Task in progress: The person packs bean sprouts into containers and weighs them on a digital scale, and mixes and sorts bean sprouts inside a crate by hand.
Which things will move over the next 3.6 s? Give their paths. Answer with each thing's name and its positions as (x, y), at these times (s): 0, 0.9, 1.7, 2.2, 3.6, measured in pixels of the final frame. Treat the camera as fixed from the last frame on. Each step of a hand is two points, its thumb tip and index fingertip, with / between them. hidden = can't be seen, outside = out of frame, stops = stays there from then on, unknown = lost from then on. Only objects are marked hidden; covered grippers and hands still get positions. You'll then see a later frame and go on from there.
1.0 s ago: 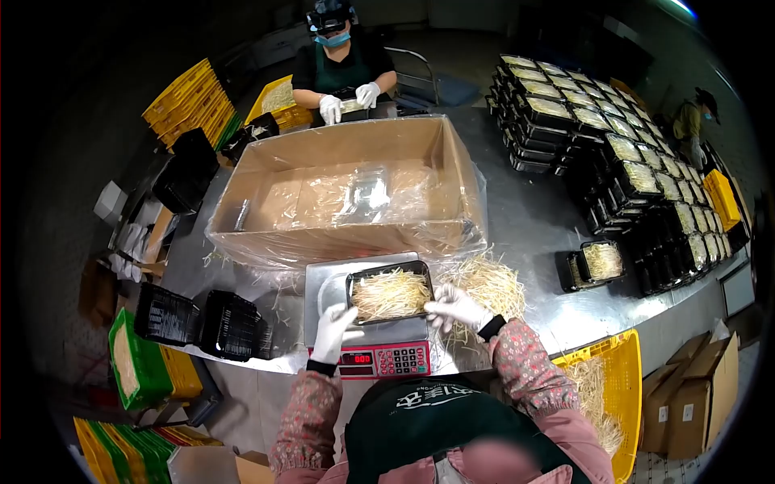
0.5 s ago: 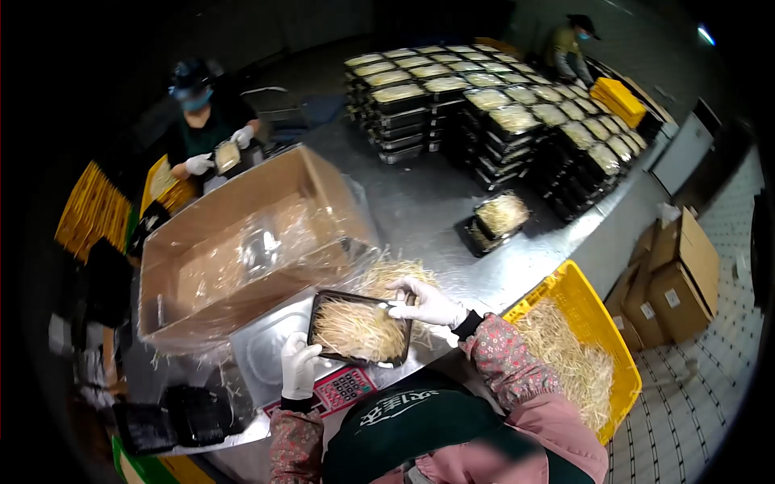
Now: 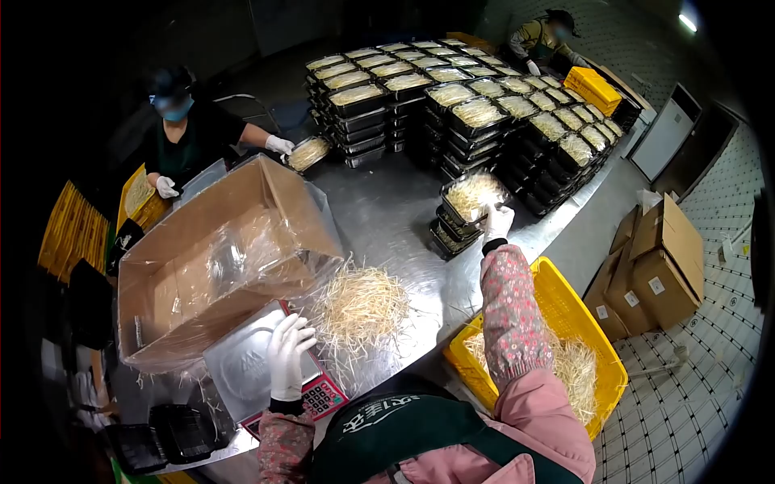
empty black plastic tray: (180, 432) (155, 430) (379, 280) stops
left hand: (293, 330)/(295, 317) (175, 439)/(175, 444) (365, 305)/(368, 300) (494, 345)/(498, 335) (498, 368)/(509, 355)
right hand: (484, 201)/(493, 206) (415, 277)/(411, 272) (475, 406)/(477, 397) (569, 377)/(601, 371) (516, 378)/(521, 359)

